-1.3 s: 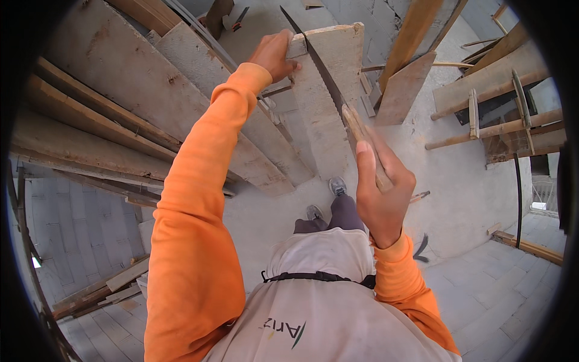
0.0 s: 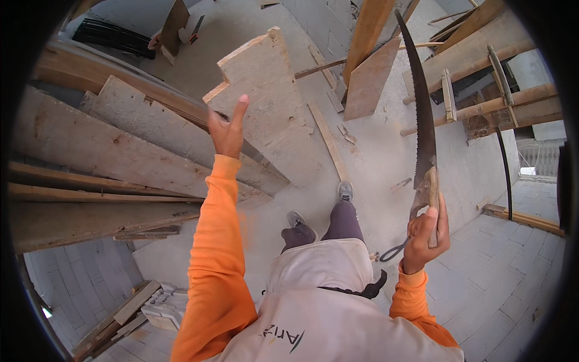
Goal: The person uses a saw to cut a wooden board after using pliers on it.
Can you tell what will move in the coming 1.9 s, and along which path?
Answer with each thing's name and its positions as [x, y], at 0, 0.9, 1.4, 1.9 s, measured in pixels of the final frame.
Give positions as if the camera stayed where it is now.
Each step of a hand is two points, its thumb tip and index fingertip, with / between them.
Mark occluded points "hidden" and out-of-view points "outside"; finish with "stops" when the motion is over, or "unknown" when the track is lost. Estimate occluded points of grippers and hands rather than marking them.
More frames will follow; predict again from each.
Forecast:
hand saw with wooden handle: [425, 149] [361, 145] [351, 148] [351, 148]
notched wooden board: [270, 109] [266, 228] [275, 224] [237, 188]
left hand: [232, 100]/[223, 93] [139, 244]/[163, 230] [172, 281]/[200, 250] [169, 244]/[175, 214]
right hand: [430, 212]/[432, 195] [347, 161]/[347, 152] [348, 182]/[348, 174] [330, 187]/[326, 168]

